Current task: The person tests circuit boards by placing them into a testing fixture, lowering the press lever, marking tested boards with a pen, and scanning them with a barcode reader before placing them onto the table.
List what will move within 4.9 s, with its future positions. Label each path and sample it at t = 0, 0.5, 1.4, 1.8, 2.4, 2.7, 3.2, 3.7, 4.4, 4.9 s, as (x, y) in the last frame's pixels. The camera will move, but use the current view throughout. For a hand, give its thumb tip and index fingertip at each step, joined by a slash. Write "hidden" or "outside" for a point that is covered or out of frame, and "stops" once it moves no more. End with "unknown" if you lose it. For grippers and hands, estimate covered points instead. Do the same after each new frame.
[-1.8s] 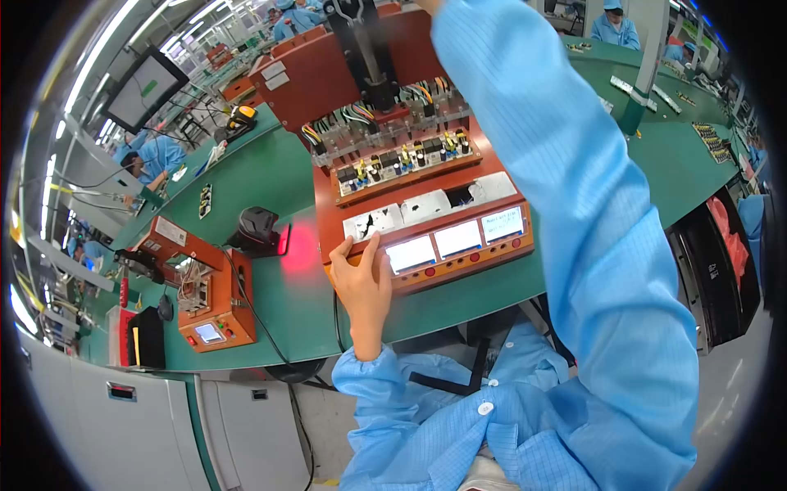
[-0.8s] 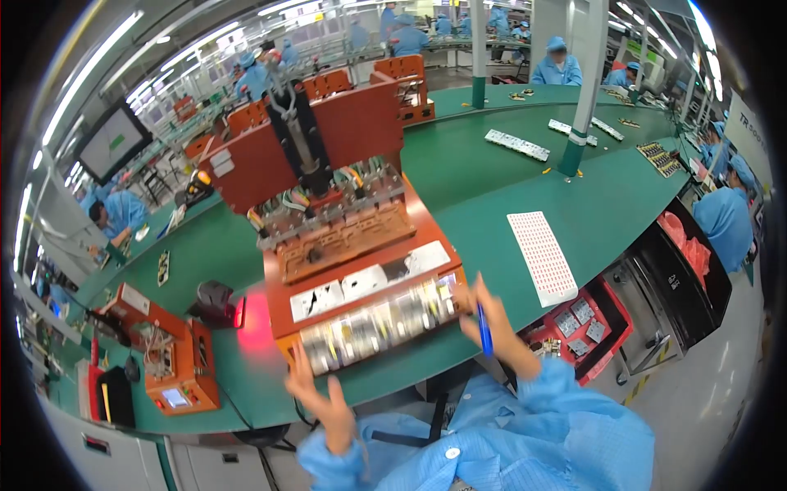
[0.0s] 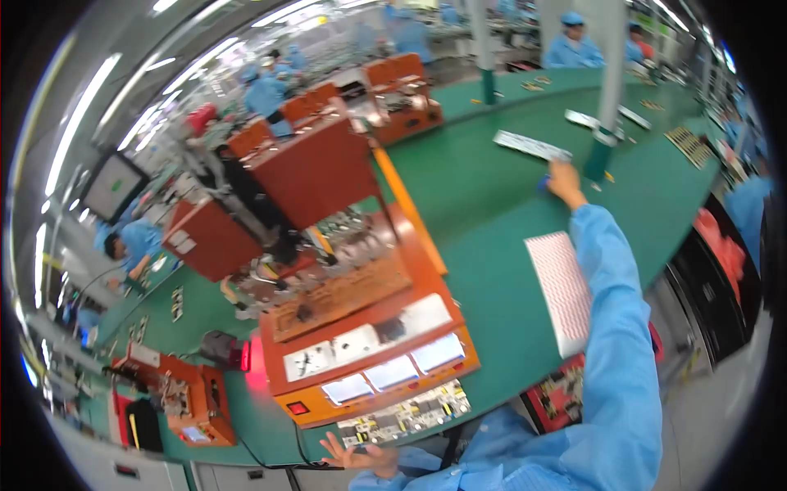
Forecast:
long circuit board panel: (531, 146) (523, 149) (438, 460) (357, 359) (331, 337) (324, 301) (332, 311) stops
blue pen: (544, 183) (550, 161) (552, 420) (462, 345) (435, 335) (415, 287) (483, 433) outside (536, 477) (455, 433)
press lever with red handle: (200, 119) (200, 119) hidden hidden hidden hidden hidden (218, 96) (164, 143) (232, 234)
left hand: (364, 444)/(352, 444) (369, 441)/(354, 441) (422, 445)/(437, 432) (346, 378)/(328, 346) (302, 376)/(278, 365) (289, 336)/(271, 327) (195, 324)/(174, 318) (192, 116)/(197, 104) (184, 191)/(152, 158) (243, 269)/(224, 254)
right hand: (550, 179)/(551, 162) (546, 167)/(552, 149) (540, 451)/(546, 418) (440, 341)/(461, 335) (411, 333)/(408, 300) (401, 292)/(409, 277) (421, 407)/(464, 398) outside outside/(566, 470) (499, 397)/(451, 444)

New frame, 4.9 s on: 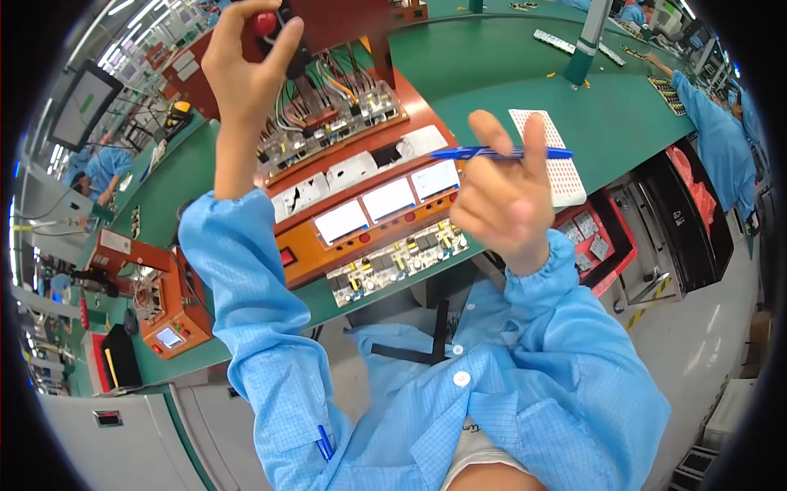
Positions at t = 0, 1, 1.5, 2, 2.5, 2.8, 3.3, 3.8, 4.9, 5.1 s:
long circuit board panel: (397, 261) (397, 261) (397, 261) (397, 261) (397, 261) (394, 263) (405, 260) (409, 265) (246, 266) (244, 263)
blue pen: (502, 153) (430, 229) (377, 261) (326, 280) (355, 273) (483, 241) (505, 240) (504, 238) (506, 250) (502, 253)
left hand: (293, 18)/(278, 6) outside/(274, 24) outside/(277, 21) (299, 11)/(277, 18) (328, 114)/(276, 57) (339, 303)/(310, 272) (347, 311)/(321, 280) (350, 316)/(327, 287) (258, 308)/(236, 318) (261, 306)/(237, 316)
right hand: (535, 117)/(506, 148) (402, 249)/(419, 247) (359, 275)/(377, 270) (312, 299)/(328, 291) (327, 289)/(336, 287) (449, 226)/(455, 237) (489, 213)/(489, 223) (494, 215)/(491, 220) (496, 230)/(493, 231) (492, 233)/(489, 232)

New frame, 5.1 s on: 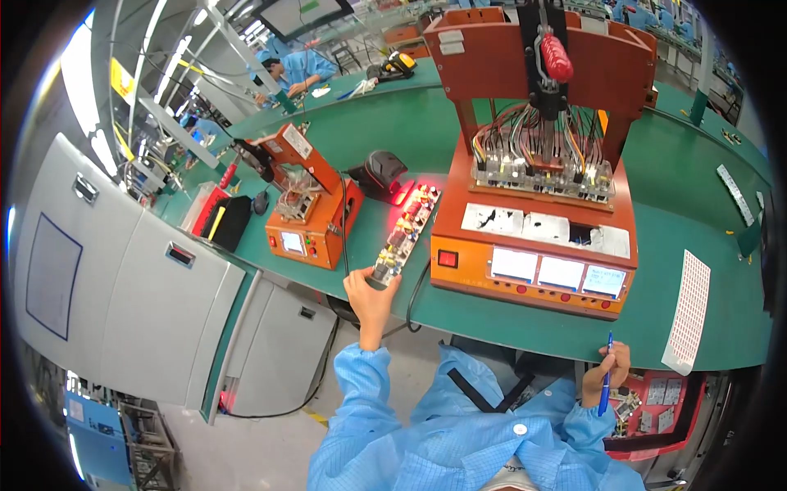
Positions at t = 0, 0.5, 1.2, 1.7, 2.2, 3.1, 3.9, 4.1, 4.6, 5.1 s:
long circuit board panel: (405, 233) (408, 224) (417, 204) (426, 182) (430, 178) hidden hidden hidden hidden (440, 129)
blue pen: (606, 376) (604, 375) (603, 373) (602, 373) (602, 373) (609, 367) (625, 301) stops
left hand: (397, 278)/(371, 272) (399, 265)/(374, 260) (408, 243)/(387, 235) (421, 219)/(401, 212) (430, 205)/(408, 195) (409, 71)/(406, 68) (606, 77)/(585, 82) (601, 79)/(581, 79) (595, 81)/(589, 70) outside
right hand: (612, 355)/(610, 352) (608, 353)/(608, 351) (608, 352)/(605, 351) (608, 351)/(605, 351) (605, 351)/(605, 351) (611, 344)/(612, 344) (623, 276)/(626, 264) stops

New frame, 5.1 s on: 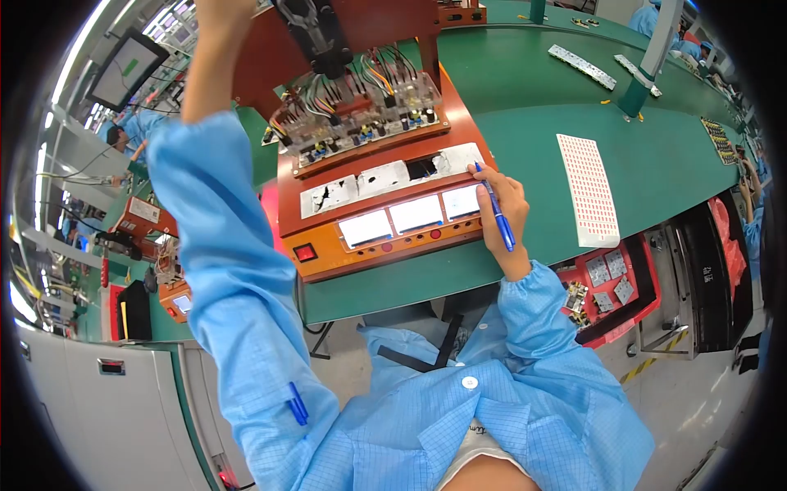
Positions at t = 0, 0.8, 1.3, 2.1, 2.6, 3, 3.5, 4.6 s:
long circuit board panel: (369, 139) (365, 128) (396, 213) (407, 282) (407, 282) (407, 282) (407, 282) (268, 265)
blue pen: (496, 209) (458, 135) (518, 237) (481, 254) (437, 266) (418, 269) (363, 288) (573, 267)
left hand: outside (293, 160)/(281, 155) (332, 261)/(311, 251) (369, 314)/(350, 303) (367, 312)/(350, 303) (368, 314)/(349, 303) (360, 321)/(333, 307) (290, 322)/(258, 324)
right hand: (481, 186)/(479, 174) (442, 131)/(448, 120) (489, 230)/(502, 223) (454, 273)/(464, 268) (411, 285)/(420, 277) (393, 287)/(404, 281) (348, 301)/(356, 293) (562, 243)/(566, 250)

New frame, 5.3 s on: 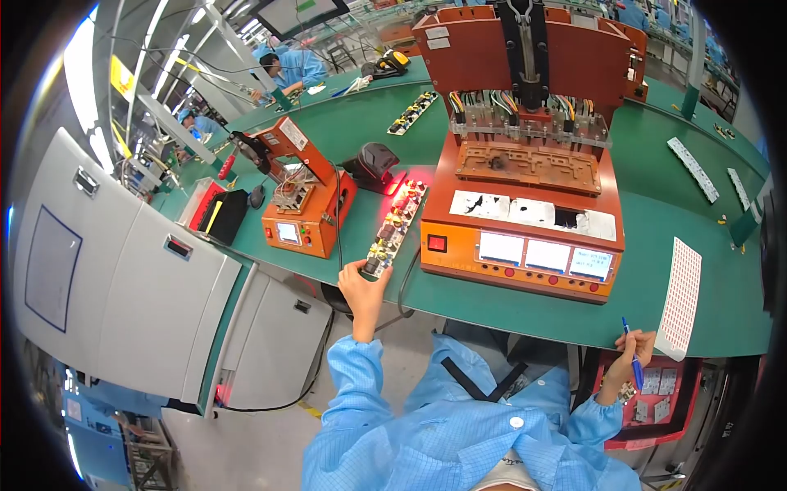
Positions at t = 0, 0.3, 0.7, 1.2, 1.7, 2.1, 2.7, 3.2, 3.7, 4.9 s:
long circuit board panel: (395, 228) (396, 220) (408, 193) (412, 184) (420, 171) (423, 169) hidden hidden hidden hidden
long circuit board panel: (694, 169) (694, 169) (694, 169) (694, 169) (694, 169) (694, 169) (694, 169) (683, 161) (677, 167) (594, 241)
blue pen: (632, 355) (630, 352) (631, 352) (630, 348) (627, 347) (626, 347) (646, 345) (687, 199) (689, 188) (673, 292)
left hand: (389, 270)/(364, 263) (391, 259)/(367, 252) (400, 232)/(378, 223) (404, 221)/(384, 213) (414, 205)/(396, 197) (418, 196)/(401, 187) (436, 112)/(429, 107) (418, 241)/(407, 214) (418, 240)/(413, 218) (541, 250)/(562, 209)
right hand: (634, 332)/(633, 341) (631, 329)/(631, 339) (632, 328)/(631, 338) (631, 325)/(630, 334) (629, 324)/(628, 333) (628, 324)/(627, 333) (649, 316)/(645, 319) (690, 199)/(696, 186) (680, 188)/(689, 190) (655, 268)/(659, 279)

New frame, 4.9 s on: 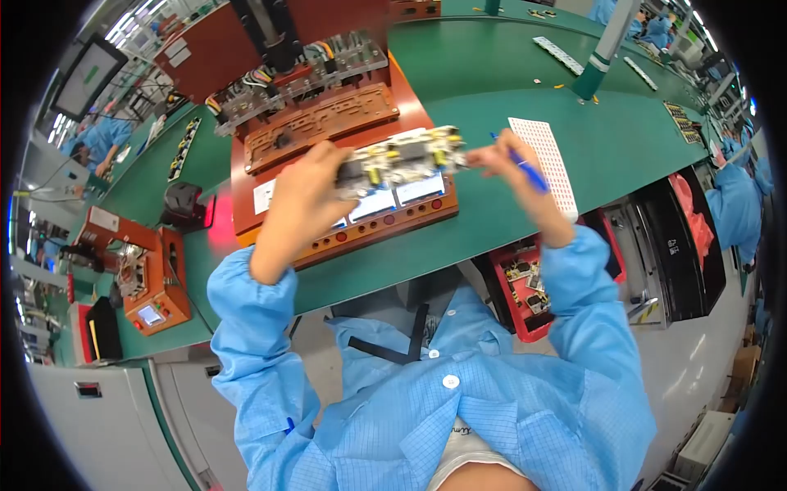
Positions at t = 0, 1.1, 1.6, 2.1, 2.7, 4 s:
long circuit board panel: (396, 162) (316, 119) (318, 131) stops
blue pen: (523, 166) (409, 121) outside (419, 55) (448, 121) (447, 143)
left hand: (351, 200)/(352, 150) (254, 159)/(246, 146) (245, 217)/(233, 201) unknown
right hand: (487, 153)/(499, 161) (392, 126)/(395, 106) outside unknown

